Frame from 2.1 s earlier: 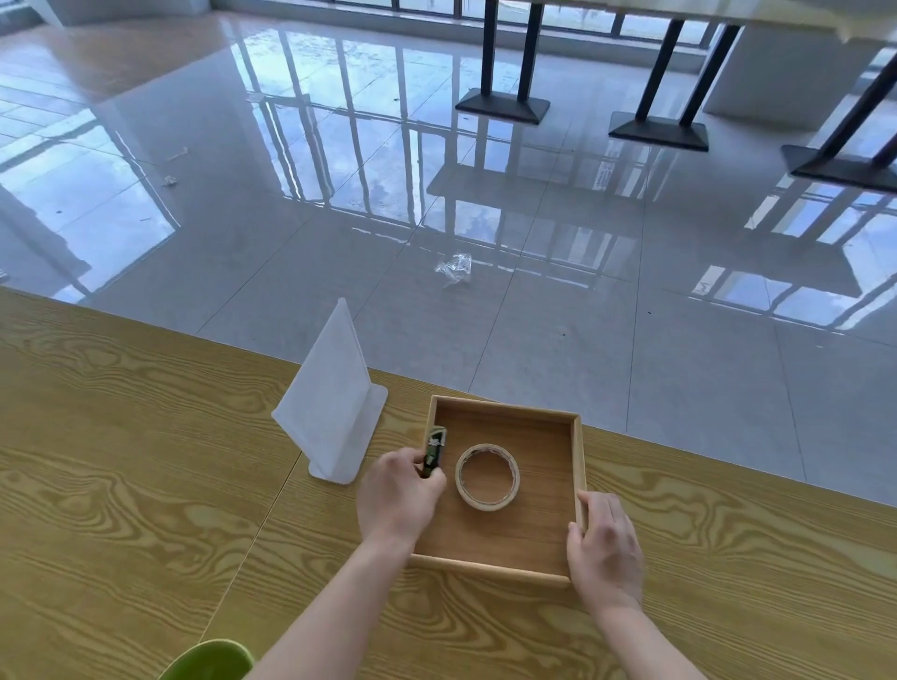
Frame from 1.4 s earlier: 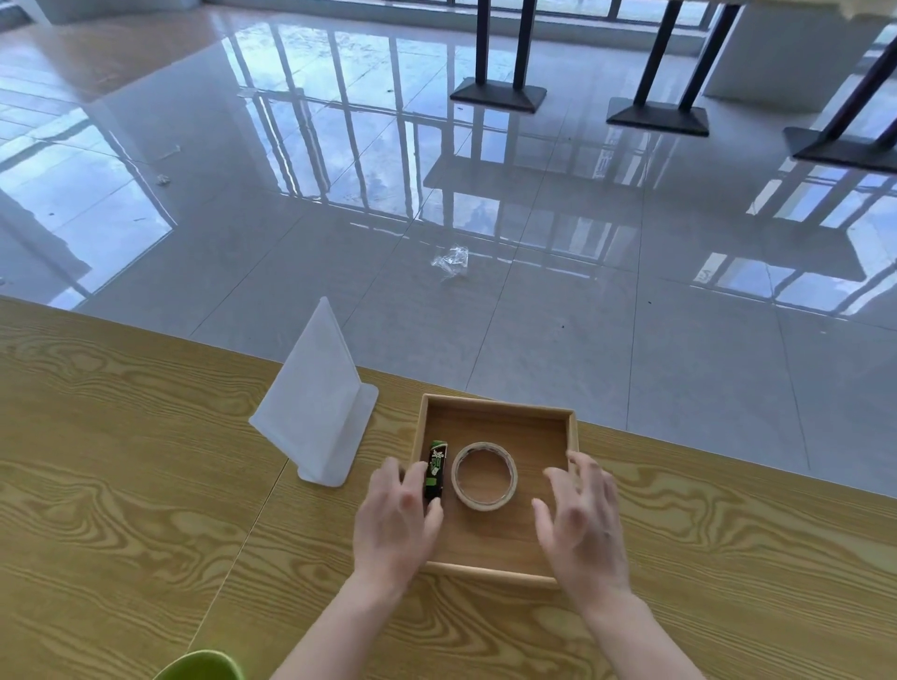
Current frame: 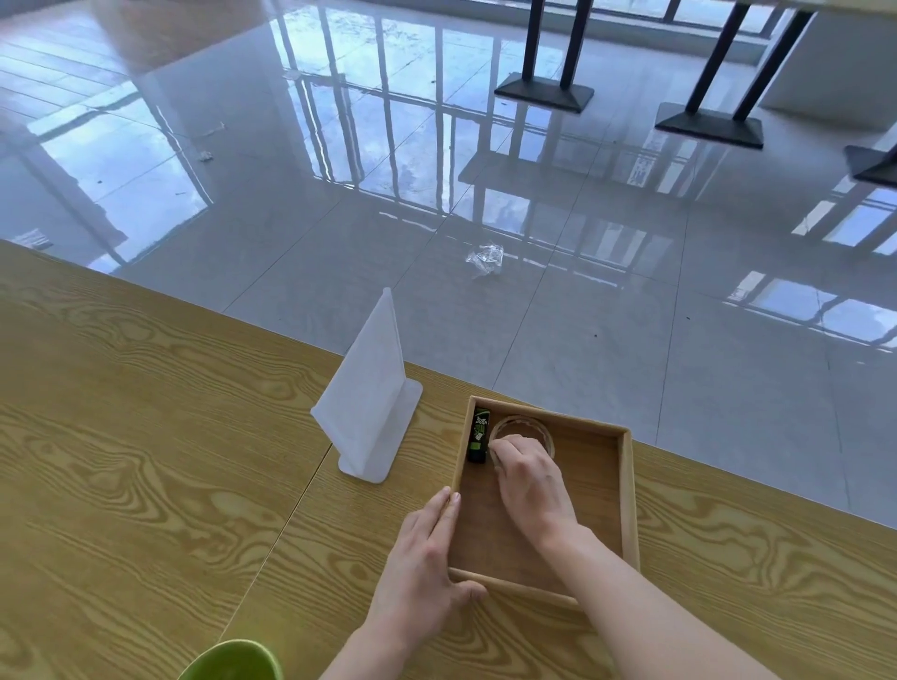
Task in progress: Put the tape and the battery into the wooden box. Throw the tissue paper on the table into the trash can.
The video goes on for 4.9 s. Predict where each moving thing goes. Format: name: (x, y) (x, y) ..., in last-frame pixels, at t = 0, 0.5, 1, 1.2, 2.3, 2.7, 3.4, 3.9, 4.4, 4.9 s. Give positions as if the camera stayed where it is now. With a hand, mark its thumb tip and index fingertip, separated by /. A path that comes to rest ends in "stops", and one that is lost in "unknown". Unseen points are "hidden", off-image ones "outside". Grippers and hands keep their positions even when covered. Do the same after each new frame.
roll of clear tape: (521, 442) (473, 424) stops
wooden box: (547, 502) (542, 504) (509, 488) (497, 480) (487, 477) stops
left hand: (491, 586)/(453, 482) (489, 584)/(451, 488) (444, 556)/(411, 482) (431, 547)/(400, 478) (418, 543)/(385, 479) (429, 553)/(410, 492) outside/(586, 623) outside outside outside
right hand: (507, 462)/(493, 454) (617, 526)/(634, 492) (583, 521)/(599, 494) (570, 513)/(587, 486) (554, 513)/(572, 488) (560, 526)/(578, 495) outside outside outside outside

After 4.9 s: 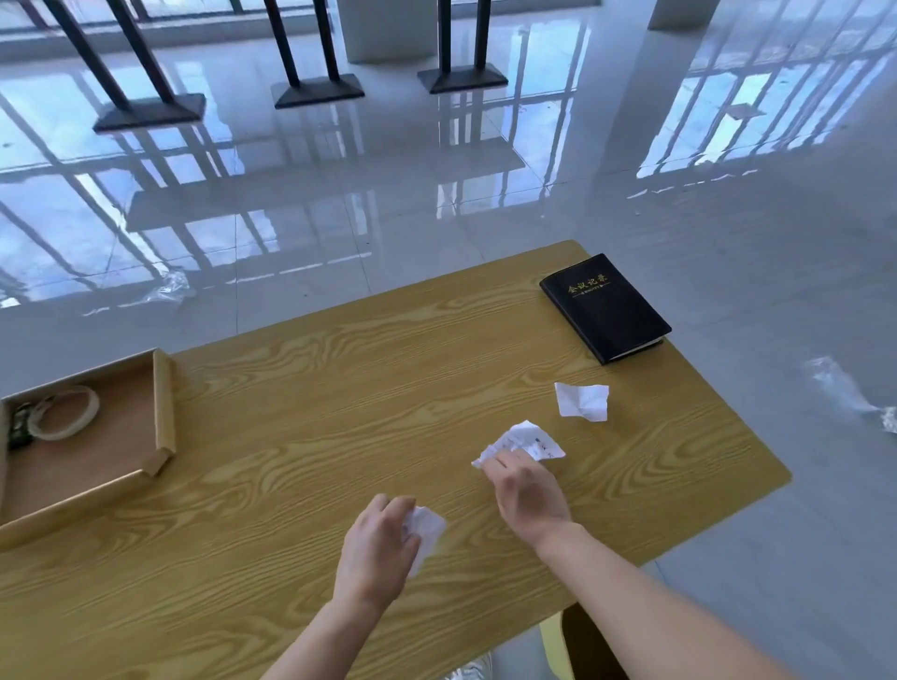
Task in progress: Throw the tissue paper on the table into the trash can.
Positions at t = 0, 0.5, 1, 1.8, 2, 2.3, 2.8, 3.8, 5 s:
white tissue piece: (421, 536) (427, 540) (516, 583) outside outside (629, 677) (619, 664) (647, 630) hidden
small crumpled tissue: (489, 456) (497, 486) (580, 541) (745, 671) (713, 672) (681, 660) (653, 652) (661, 643) hidden
left hand: (410, 533)/(417, 504) (417, 538)/(427, 513) (501, 574)/(509, 553) (681, 677)/(683, 648) (652, 673)/(653, 651) (623, 663)/(629, 652) (613, 655)/(618, 646) (641, 675)/(634, 627) (639, 603)/(620, 528)
right hand: (504, 481)/(492, 481) (518, 507)/(500, 496) (596, 574)/(582, 559) outside outside (696, 672)/outside (666, 666)/(655, 660) (667, 672)/(673, 645) (714, 579)/(710, 535)

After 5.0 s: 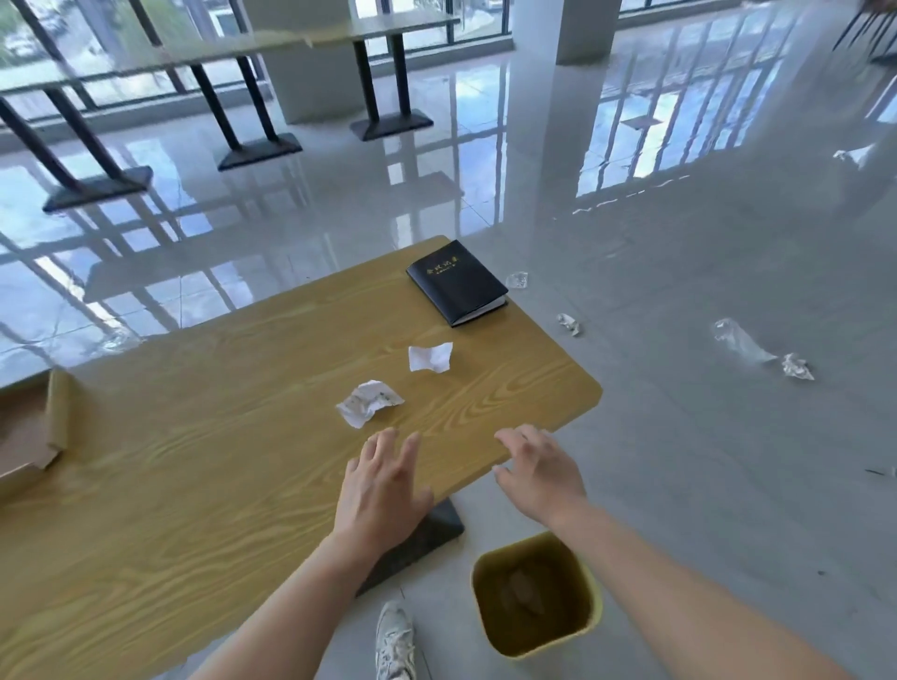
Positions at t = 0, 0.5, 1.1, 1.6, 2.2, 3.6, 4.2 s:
crumpled printed tissue: (369, 402) (377, 395) (394, 409) (389, 400) (401, 389) (525, 574) (527, 596)
square white tissue: (430, 358) (430, 358) (421, 360) (427, 364) (441, 363) (584, 568) (556, 581)
left hand: (425, 487)/(414, 432) (360, 408)/(367, 400) (377, 416)/(379, 403) (370, 389)/(372, 398) (379, 381)/(382, 388) (522, 562)/(521, 570) (524, 581)/(523, 591)
right hand: (495, 463)/(497, 431) (434, 379)/(436, 362) (425, 366)/(424, 357) (432, 363)/(433, 369) (443, 364)/(447, 370) (587, 567)/(597, 591) (568, 586)/(565, 591)

